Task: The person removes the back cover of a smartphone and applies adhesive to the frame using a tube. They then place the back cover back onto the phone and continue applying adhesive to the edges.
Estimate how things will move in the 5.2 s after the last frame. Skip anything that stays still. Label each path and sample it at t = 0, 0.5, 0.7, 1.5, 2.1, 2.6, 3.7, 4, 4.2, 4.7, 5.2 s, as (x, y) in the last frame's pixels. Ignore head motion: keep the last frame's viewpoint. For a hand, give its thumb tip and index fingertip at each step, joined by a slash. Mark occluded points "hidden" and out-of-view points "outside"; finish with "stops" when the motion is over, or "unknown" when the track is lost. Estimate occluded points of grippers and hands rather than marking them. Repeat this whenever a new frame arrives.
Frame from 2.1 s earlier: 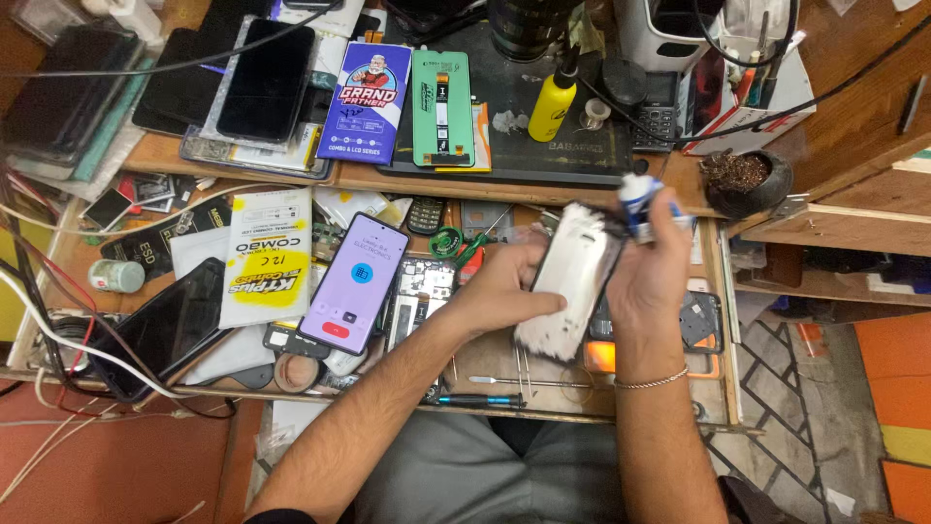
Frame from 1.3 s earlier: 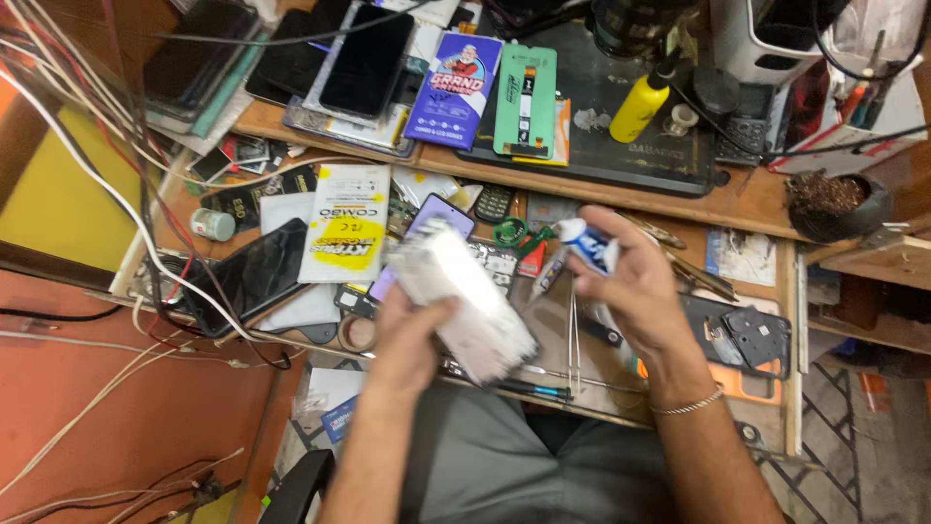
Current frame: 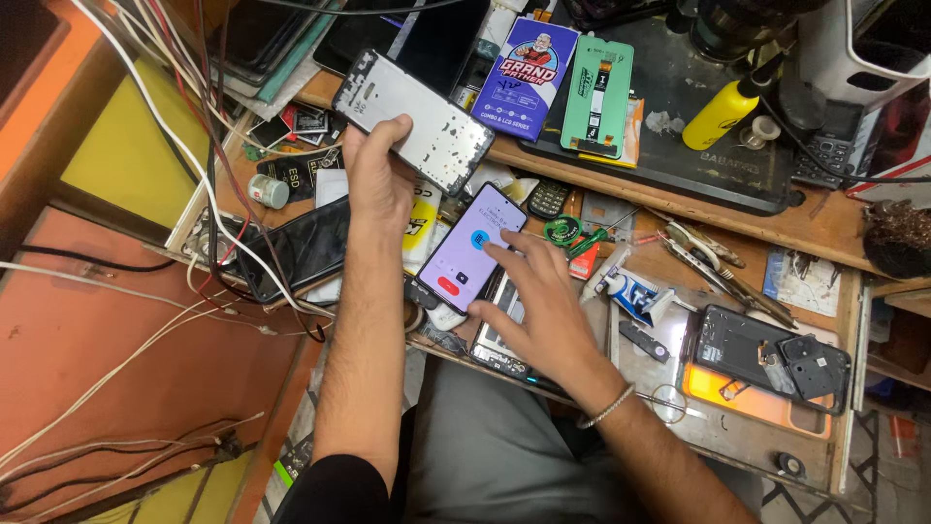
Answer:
left hand: (400, 122)/(393, 97) (410, 122)/(403, 97) (413, 119)/(408, 95) (408, 123)/(396, 96) (412, 128)/(401, 99) (413, 126)/(404, 95) stops
right hand: (475, 306)/(490, 246) (473, 292)/(481, 264) (462, 285)/(489, 238) (472, 256)/(504, 224) (531, 258)/(540, 209) (512, 248)/(509, 195) (499, 298)/(489, 280) (503, 288)/(493, 267) (507, 287)/(491, 249) (521, 286)/(495, 242) (519, 269)/(519, 231)

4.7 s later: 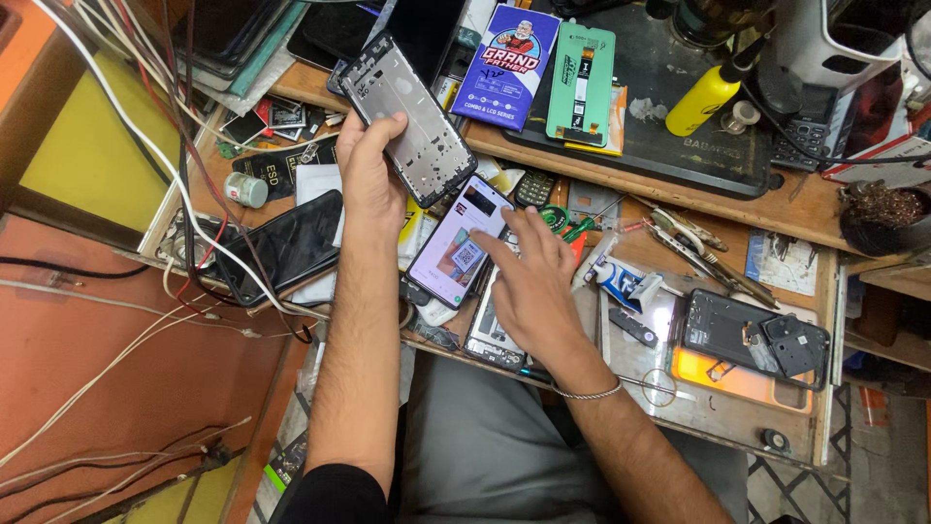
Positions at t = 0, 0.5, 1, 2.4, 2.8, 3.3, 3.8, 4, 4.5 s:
black phone frame with silver metal plate: (406, 119) (405, 121) (406, 122) (403, 125) (435, 131) (437, 139) (379, 126) (401, 130) (598, 262)
blue and white adhesive tube: (624, 282) (624, 282) (624, 282) (624, 282) (624, 282) (624, 282) (624, 282) (625, 293) (703, 271)
left hand: (398, 118)/(393, 88) (395, 119)/(390, 91) (394, 120)/(389, 93) (396, 121)/(389, 93) (428, 126)/(416, 93) (428, 131)/(420, 99) (365, 118)/(358, 89) (390, 121)/(375, 82) (599, 250)/(596, 199)
right hand: (510, 280)/(483, 236) (507, 263)/(507, 225) (513, 273)/(514, 231) (498, 290)/(490, 266) (693, 317)/(668, 279) (564, 327)/(562, 288) (500, 304)/(495, 260) (657, 301)/(625, 270) (708, 316)/(713, 286)

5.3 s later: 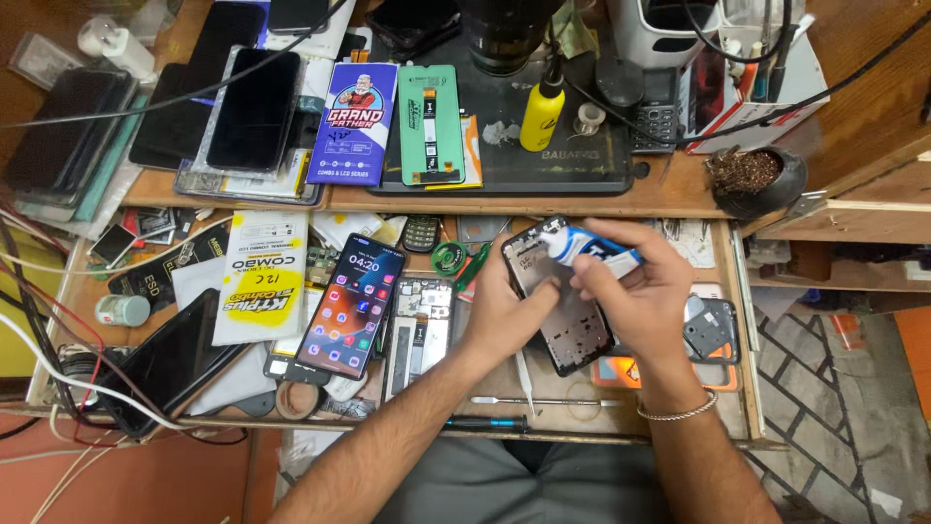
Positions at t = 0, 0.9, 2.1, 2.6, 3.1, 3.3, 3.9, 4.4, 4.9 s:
blue and white adhesive tube: (594, 252) (565, 270) (566, 271) (566, 272) (571, 269) (571, 269) (576, 267) (582, 263) (571, 269)
right hand: (584, 259)/(598, 225) (551, 265)/(559, 250) (553, 264)/(559, 253) (555, 264)/(562, 252) (558, 261)/(565, 249) (560, 262)/(565, 250) (565, 257)/(573, 244) (569, 253)/(578, 241) (560, 258)/(565, 246)

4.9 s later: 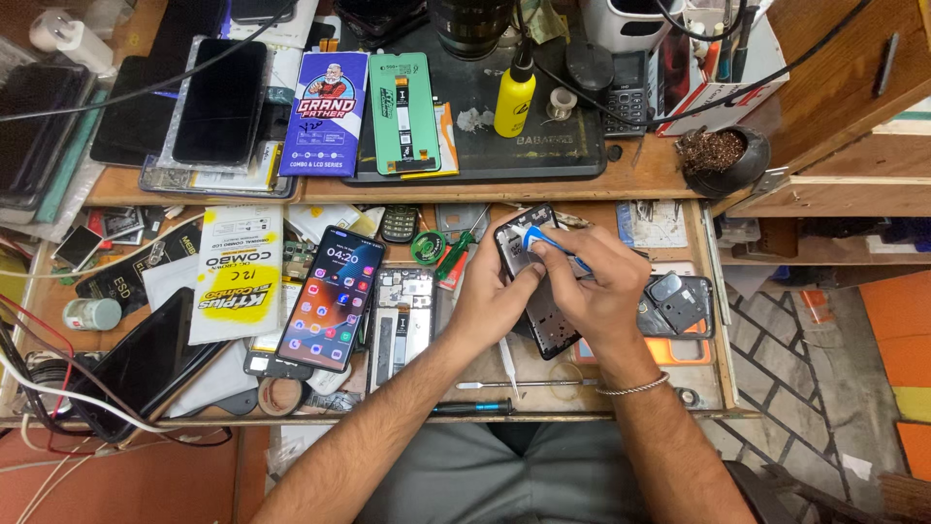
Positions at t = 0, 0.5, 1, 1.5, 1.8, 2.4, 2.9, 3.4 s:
blue and white adhesive tube: (556, 247) (565, 243) (573, 240) (579, 237) (586, 236) stops
right hand: (545, 241)/(549, 228) (552, 233)/(558, 221) (559, 230)/(567, 219) (568, 227)/(576, 218) (574, 226)/(582, 216) (580, 221)/(586, 212) stops

